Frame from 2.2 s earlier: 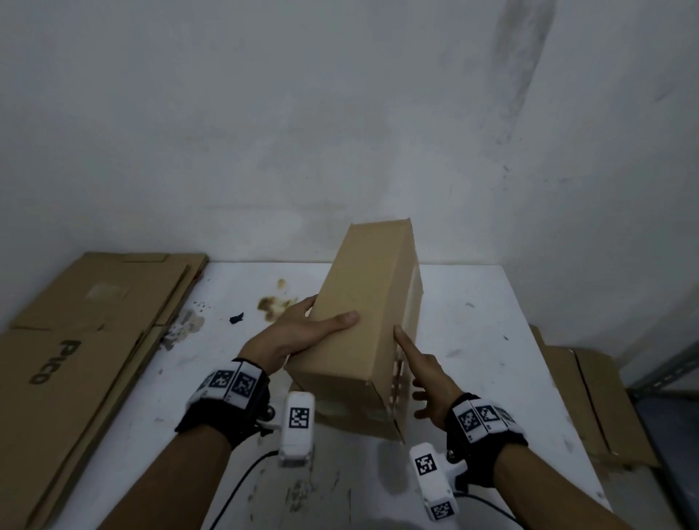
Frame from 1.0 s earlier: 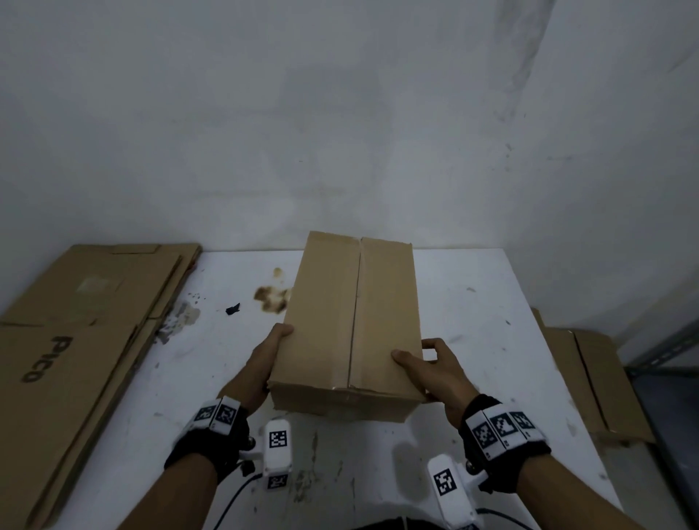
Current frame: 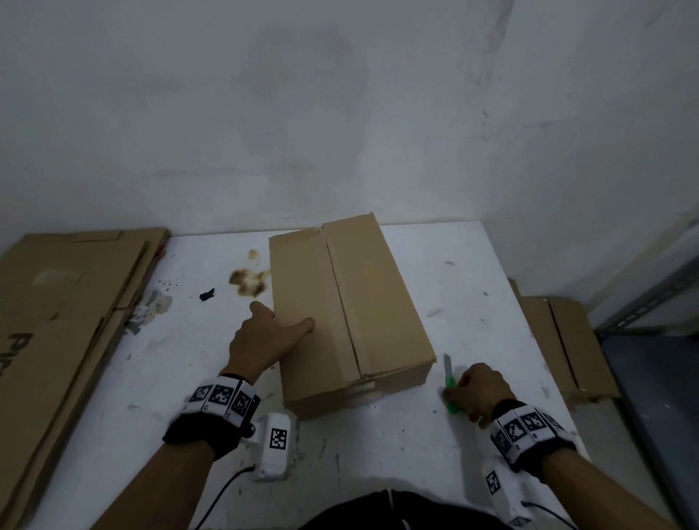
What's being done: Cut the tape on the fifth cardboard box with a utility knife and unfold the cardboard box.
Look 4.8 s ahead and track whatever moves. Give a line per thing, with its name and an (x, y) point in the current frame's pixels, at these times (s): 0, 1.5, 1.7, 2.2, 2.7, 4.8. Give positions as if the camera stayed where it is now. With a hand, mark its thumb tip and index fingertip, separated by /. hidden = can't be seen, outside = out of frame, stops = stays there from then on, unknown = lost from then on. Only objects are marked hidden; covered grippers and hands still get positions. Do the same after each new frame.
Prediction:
green utility knife: (450, 387) (324, 229) (324, 232) (328, 260) (342, 295) (327, 258)
left hand: (312, 321)/(271, 315) (324, 265)/(305, 241) (320, 260)/(303, 240) (317, 260)/(301, 242) stops
right hand: (440, 392)/(460, 405) (324, 241)/(329, 231) (325, 243)/(327, 234) (331, 271)/(335, 262) (351, 309)/(354, 302) (324, 265)/(326, 247)

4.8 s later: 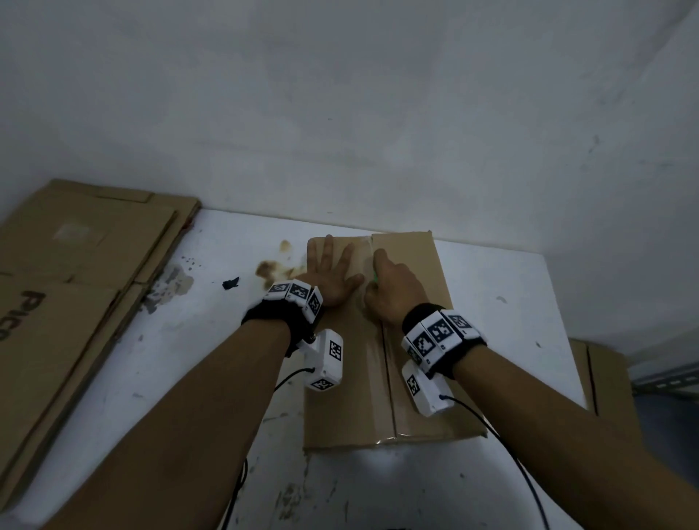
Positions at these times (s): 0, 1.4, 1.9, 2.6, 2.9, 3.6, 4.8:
brown cardboard box: (384, 343) (387, 343) (361, 357) (346, 361) (330, 343) (284, 359) (280, 356)
green utility knife: (375, 281) (447, 324) (428, 352) (471, 312) (454, 341) (430, 374) (422, 382)
left hand: (358, 280)/(344, 247) (386, 297)/(348, 248) (379, 309)/(363, 256) (412, 359)/(401, 280) (395, 341)/(398, 279) (419, 343)/(385, 312) (416, 335)/(385, 308)
right hand: (369, 287)/(374, 264) (451, 330)/(460, 339) (429, 354)/(435, 369) (472, 319)/(474, 330) (458, 346)/(461, 359) (437, 377)/(436, 391) (433, 395)/(424, 404)

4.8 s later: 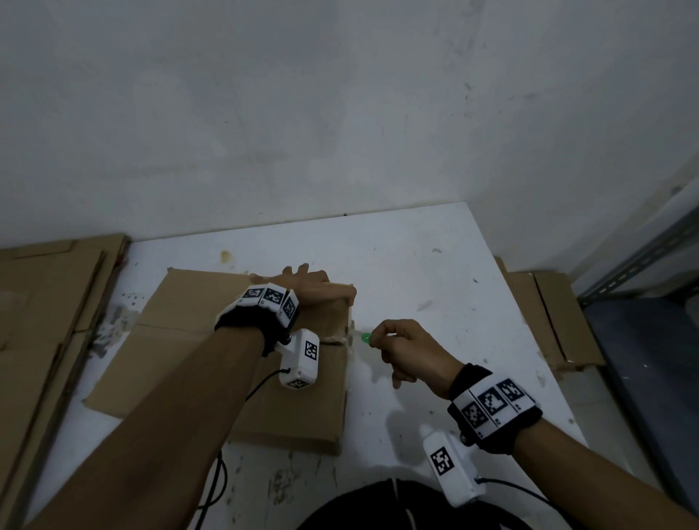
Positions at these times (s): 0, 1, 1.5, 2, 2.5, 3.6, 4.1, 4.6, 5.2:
brown cardboard box: (235, 356) (231, 365) (227, 365) (228, 367) (228, 360) (230, 359) (230, 360) (230, 358) (241, 343)
green utility knife: (366, 338) (357, 296) (364, 290) (367, 314) (373, 301) (359, 366) (349, 364) (371, 378) (365, 341)
left hand: (355, 300)/(329, 286) (291, 390)/(289, 292) (293, 385)/(277, 291) (291, 386)/(277, 293) (295, 359)/(281, 294) (318, 450)/(320, 334) (318, 448)/(313, 326) (322, 441)/(317, 327) (302, 345)/(265, 280)
right hand: (379, 347)/(371, 357) (325, 315)/(340, 322) (327, 323)/(327, 315) (338, 325)/(344, 316) (349, 317)/(353, 314) (360, 366)/(372, 380) (352, 364)/(359, 379) (384, 367)/(400, 379) (369, 346)/(363, 363)

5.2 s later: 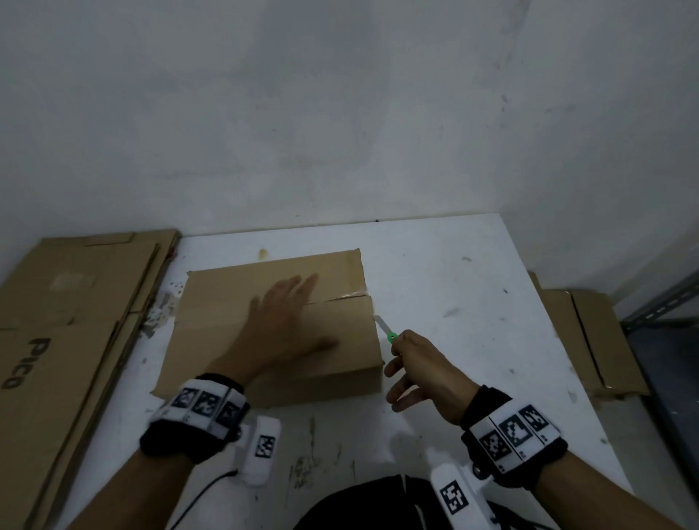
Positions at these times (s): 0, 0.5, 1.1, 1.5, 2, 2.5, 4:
brown cardboard box: (275, 330) (282, 319) (349, 305) (333, 301) (312, 309) (298, 314) (300, 314)
green utility knife: (391, 337) (385, 310) (406, 318) (381, 298) (390, 295) (392, 307) (394, 345)
left hand: (331, 336)/(299, 274) (242, 320)/(195, 307) (277, 331)/(280, 317) (292, 349)/(274, 318) (304, 357)/(300, 326) (328, 348)/(307, 315) (353, 334)/(340, 271)
right hand: (394, 342)/(388, 357) (386, 308)/(379, 316) (404, 325)/(405, 337) (380, 302)/(383, 314) (391, 304)/(391, 314) (389, 313)/(390, 317) (399, 347)/(396, 367)

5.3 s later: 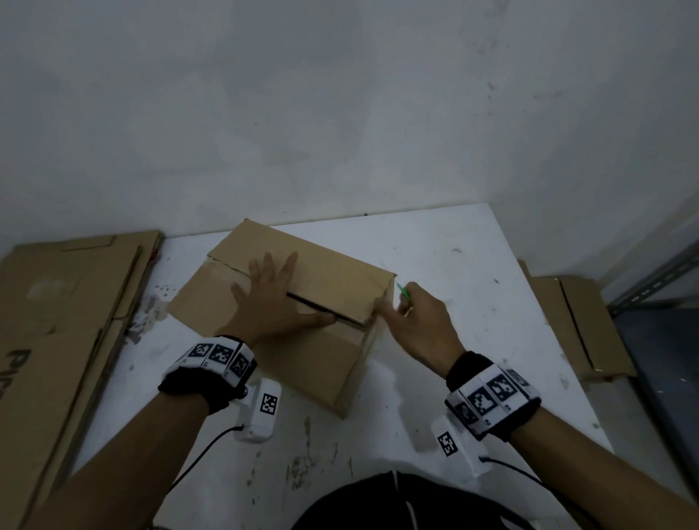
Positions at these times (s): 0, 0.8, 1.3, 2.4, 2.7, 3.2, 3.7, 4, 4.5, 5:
brown cardboard box: (288, 310) (282, 313) (294, 295) (290, 310) stops
green utility knife: (404, 292) (353, 250) (380, 206) (402, 346) (382, 338) (378, 342) (382, 352) (381, 353) (384, 365) (379, 358)
left hand: (333, 317)/(293, 253) (303, 314)/(232, 274) (302, 320)/(242, 278) (326, 407)/(357, 312) (308, 401)/(347, 312) (309, 397)/(348, 315) (309, 399)/(344, 317) (308, 401)/(351, 310) stops
right hand: (378, 300)/(403, 310) (333, 270)/(360, 267) (374, 218)/(373, 233) (402, 350)/(418, 364) (384, 338)/(400, 353) (382, 345)/(394, 363) (388, 353)/(400, 372) (387, 351)/(391, 367) (385, 360)/(399, 384) (375, 350)/(388, 372)

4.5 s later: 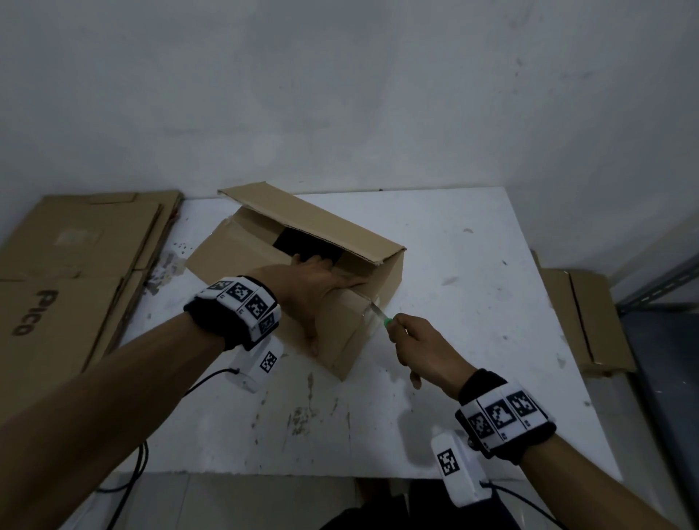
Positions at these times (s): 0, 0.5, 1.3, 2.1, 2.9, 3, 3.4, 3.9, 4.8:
brown cardboard box: (300, 273) (301, 272) (305, 268) (299, 268) (304, 270) (306, 270) (306, 271) (300, 276) (302, 294)
green utility knife: (388, 322) (384, 316) (414, 299) (427, 305) (445, 343) stops
left hand: (312, 350)/(360, 276) (314, 350)/(360, 278) (331, 334)/(354, 263) (352, 320)/(344, 296) (340, 292)/(334, 260) (341, 291)/(334, 260) (341, 293)/(334, 261) (331, 338)/(319, 310) (288, 298)/(232, 252)
right hand: (389, 320)/(400, 343) (380, 311)/(391, 333) (415, 299)/(406, 318) (428, 309)/(422, 325) (442, 345)/(458, 344) (441, 345)/(459, 346) (419, 269)/(429, 270) (360, 254)/(355, 227) (363, 211)/(360, 207)

